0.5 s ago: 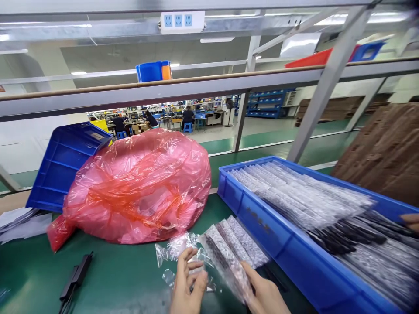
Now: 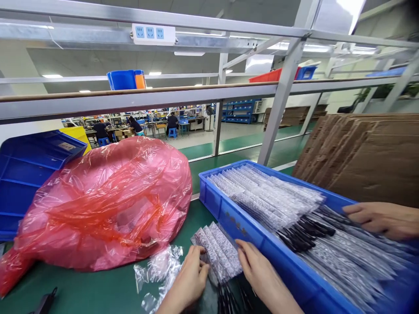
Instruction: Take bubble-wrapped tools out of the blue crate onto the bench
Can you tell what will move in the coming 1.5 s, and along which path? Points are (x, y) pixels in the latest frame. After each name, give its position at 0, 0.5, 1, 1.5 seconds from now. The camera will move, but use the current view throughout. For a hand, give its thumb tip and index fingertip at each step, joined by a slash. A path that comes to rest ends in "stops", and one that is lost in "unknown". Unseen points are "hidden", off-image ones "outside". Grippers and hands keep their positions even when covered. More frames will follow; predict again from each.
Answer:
bundle of bubble-wrapped black tools: (224, 251) (219, 249) (216, 252) (233, 258)
bundle of bubble-wrapped black tools: (208, 253) (207, 257) (205, 260) (211, 265)
left hand: (205, 266)/(208, 255) (199, 245)/(206, 241) (197, 249)/(210, 239) (202, 249)/(206, 244)
right hand: (237, 253)/(231, 245) (219, 239)/(224, 240) (218, 247)/(217, 233) (245, 261)/(235, 242)

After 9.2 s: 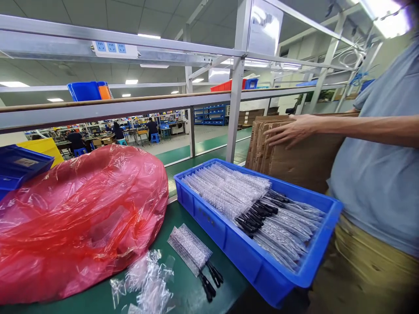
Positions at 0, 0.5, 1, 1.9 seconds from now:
bundle of bubble-wrapped black tools: hidden hidden (272, 220) (226, 203)

